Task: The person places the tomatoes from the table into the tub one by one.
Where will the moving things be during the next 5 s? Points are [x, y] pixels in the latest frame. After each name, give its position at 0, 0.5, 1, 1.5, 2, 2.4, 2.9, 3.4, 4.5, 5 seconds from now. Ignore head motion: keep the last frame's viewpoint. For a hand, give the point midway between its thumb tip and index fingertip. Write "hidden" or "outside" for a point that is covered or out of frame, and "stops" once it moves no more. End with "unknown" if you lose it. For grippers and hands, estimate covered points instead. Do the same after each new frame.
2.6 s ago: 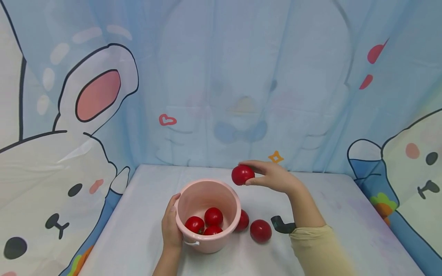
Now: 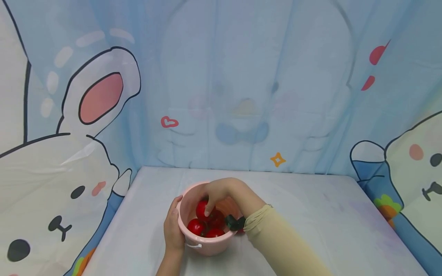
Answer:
large red tomato: [262, 234] [262, 234] [262, 234] [262, 234] [262, 234] [262, 234] [264, 233] [263, 233] [266, 219] [267, 206]
right hand: [215, 209] [214, 206] [217, 195] [247, 184] [270, 206] [273, 219] [273, 224] [272, 227] [276, 215] [276, 202]

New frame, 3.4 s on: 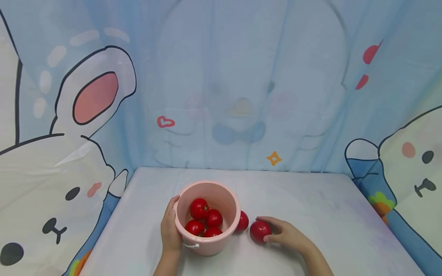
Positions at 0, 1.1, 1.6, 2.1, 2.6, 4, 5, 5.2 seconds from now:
large red tomato: [260, 232] [263, 218] [264, 205] [262, 193] [252, 185] [215, 196] [201, 207] [206, 212]
right hand: [269, 225] [272, 213] [273, 201] [272, 189] [263, 181] [225, 193] [213, 203] [216, 210]

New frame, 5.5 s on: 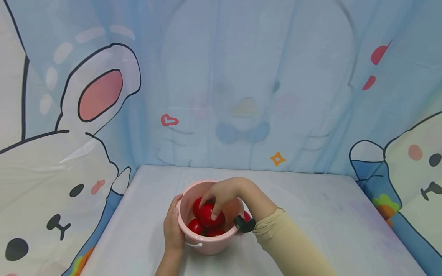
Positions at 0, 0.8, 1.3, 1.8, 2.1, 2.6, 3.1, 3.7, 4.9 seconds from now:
large red tomato: [211, 215] [224, 219] stops
red tomato: [244, 220] [244, 220] [244, 220] [244, 220] [244, 220] [245, 221] [246, 221] [251, 205] [240, 173]
right hand: [220, 213] [219, 209] [242, 181] [256, 201] [253, 210] [251, 215] [253, 214] [260, 201] [251, 170]

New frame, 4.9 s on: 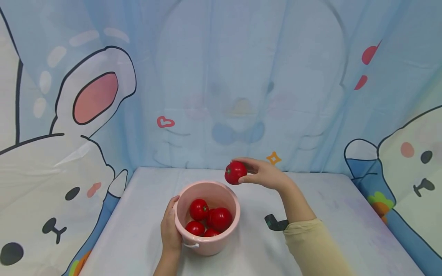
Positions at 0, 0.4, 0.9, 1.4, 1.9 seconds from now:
red tomato: [235, 172] [221, 175] [207, 179] [200, 190] [199, 205]
right hand: [247, 169] [232, 172] [218, 176] [210, 187] [209, 203]

